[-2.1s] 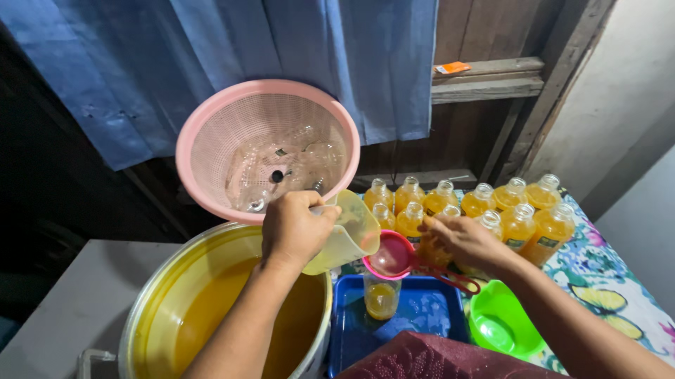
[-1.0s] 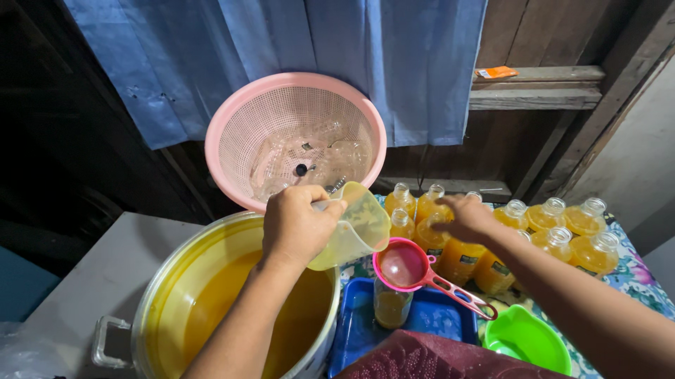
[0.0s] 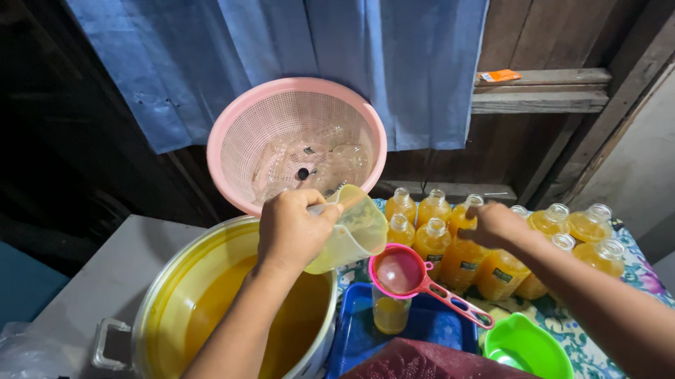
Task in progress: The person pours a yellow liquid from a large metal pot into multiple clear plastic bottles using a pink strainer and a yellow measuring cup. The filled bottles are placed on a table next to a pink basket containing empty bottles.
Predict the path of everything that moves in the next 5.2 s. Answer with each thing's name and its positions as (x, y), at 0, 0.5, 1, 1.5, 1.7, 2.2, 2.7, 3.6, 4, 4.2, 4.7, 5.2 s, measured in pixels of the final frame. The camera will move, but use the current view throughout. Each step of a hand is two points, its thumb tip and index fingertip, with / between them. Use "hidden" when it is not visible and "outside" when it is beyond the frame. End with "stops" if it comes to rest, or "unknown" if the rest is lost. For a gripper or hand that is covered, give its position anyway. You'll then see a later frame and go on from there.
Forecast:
right hand: (464, 234)/(471, 214) (493, 208)/(500, 199) (511, 213)/(495, 202) (505, 239)/(516, 232) (502, 246)/(505, 228) (509, 242)/(503, 225) (546, 252)/(537, 229) (617, 259)/(597, 243) (582, 252)/(582, 218) (546, 251)/(545, 230) (557, 254)/(552, 231) (507, 245)/(506, 227)

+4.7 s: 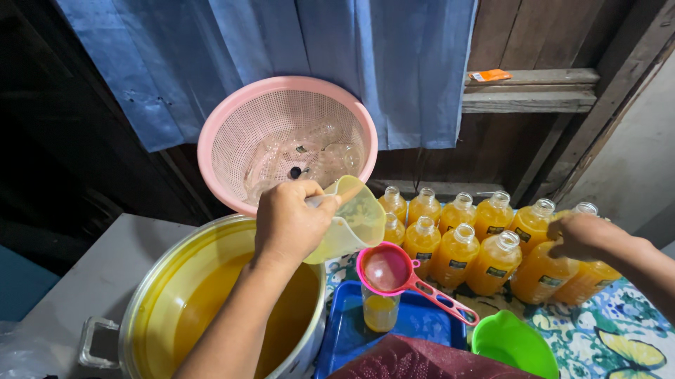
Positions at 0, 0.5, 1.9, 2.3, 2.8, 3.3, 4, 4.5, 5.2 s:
yellow measuring cup: (346, 220) (348, 222) (341, 225) (350, 219) (380, 216) (397, 213) (409, 203) (389, 199) (360, 205)
bottle of yellow juice: (543, 273) (548, 274) (548, 274) (548, 274) (549, 272) (534, 259) stops
left hand: (336, 198)/(327, 199) (337, 201)/(328, 201) (331, 204)/(321, 205) (339, 198)/(330, 199) (371, 193)/(357, 197) (389, 192)/(375, 194) (402, 183)/(388, 184) (378, 176)/(364, 183) (348, 183)/(337, 190)
right hand: (551, 255)/(546, 231) (501, 245)/(501, 227) (535, 215)/(528, 201) (539, 213)/(531, 190) (556, 255)/(556, 237) (537, 242)/(540, 224) (588, 254)/(603, 249) (549, 232)/(564, 209) (413, 246)/(410, 219)

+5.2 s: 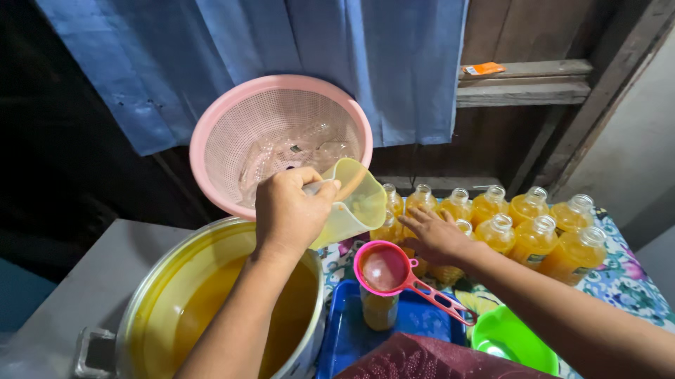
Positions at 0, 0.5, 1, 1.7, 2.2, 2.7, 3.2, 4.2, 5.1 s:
yellow measuring cup: (348, 203) (368, 204) (369, 206) (264, 237) (219, 279) (212, 291) (252, 310) (284, 259) (324, 261)
left hand: (335, 182)/(324, 189) (356, 181)/(341, 189) (357, 184)/(343, 194) (247, 215)/(236, 221) (213, 267)/(203, 274) (237, 300)/(236, 303) (259, 302)/(251, 303) (268, 233)/(261, 251) (321, 234)/(309, 235)
right hand: (404, 241)/(401, 214) (454, 234)/(468, 205) (510, 223)/(541, 198) (319, 268)/(315, 243) (297, 318)/(296, 293) (301, 318)/(299, 301) (303, 317)/(300, 304) (433, 278)/(443, 269) (450, 284)/(438, 288)

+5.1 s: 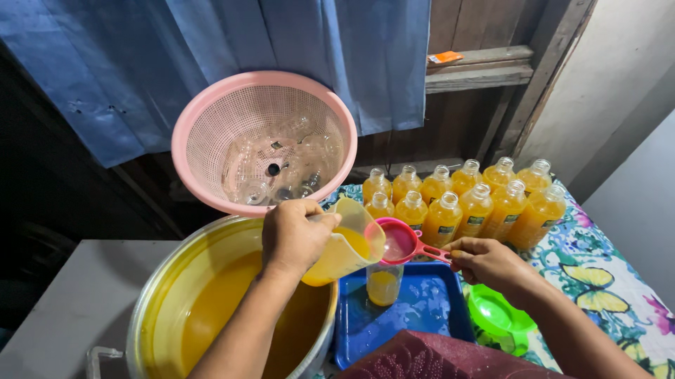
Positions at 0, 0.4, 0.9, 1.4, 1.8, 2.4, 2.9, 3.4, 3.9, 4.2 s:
left hand: (337, 216)/(325, 219) (345, 217)/(332, 219) (348, 214)/(334, 214) (349, 214)/(336, 213) (350, 212)/(339, 209) (352, 212)/(341, 209) stops

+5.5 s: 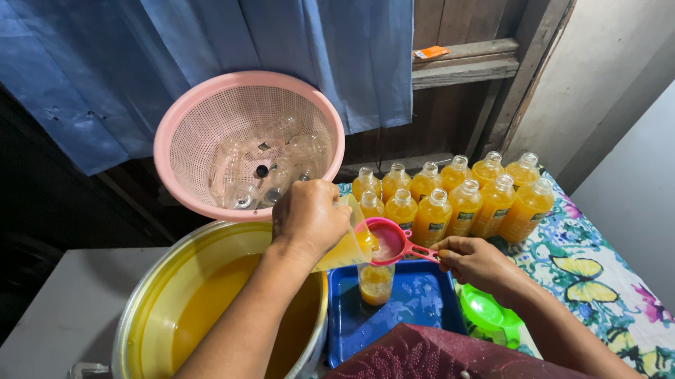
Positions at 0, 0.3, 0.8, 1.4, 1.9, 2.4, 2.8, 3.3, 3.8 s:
yellow measuring cup: (340, 235) (340, 235) (342, 234) (343, 234) (339, 233) (339, 234) (337, 233) (331, 230) (319, 220)
left hand: (342, 207)/(336, 207) (341, 207)/(337, 205) (343, 207)/(340, 205) (343, 207)/(343, 205) (342, 206)/(344, 201) (345, 205)/(346, 201) (348, 205)/(348, 203) (354, 207)/(353, 206) (366, 215)/(369, 212)

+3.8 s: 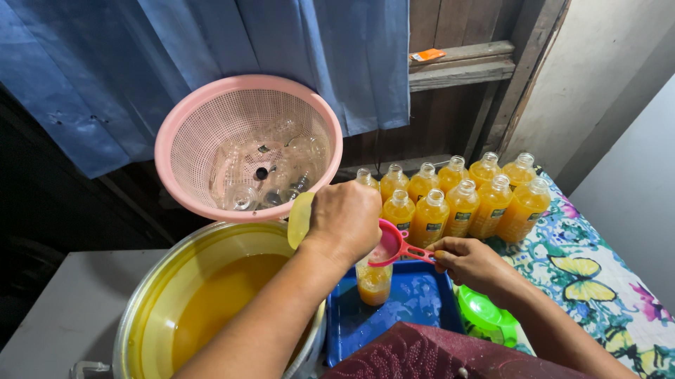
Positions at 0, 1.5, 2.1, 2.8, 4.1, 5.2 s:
yellow measuring cup: (316, 222) (224, 295) (248, 330) (271, 261) (332, 237) (333, 237)
left hand: (363, 217)/(366, 214) (223, 279)/(218, 280) (264, 317)/(257, 318) (257, 237)/(251, 246) (330, 208)/(324, 206) (336, 210)/(333, 208)
right hand: (436, 254)/(427, 260) (320, 331)/(311, 318) (319, 328)/(311, 316) (395, 252)/(401, 221) (430, 275)/(430, 257) (432, 277)/(431, 259)

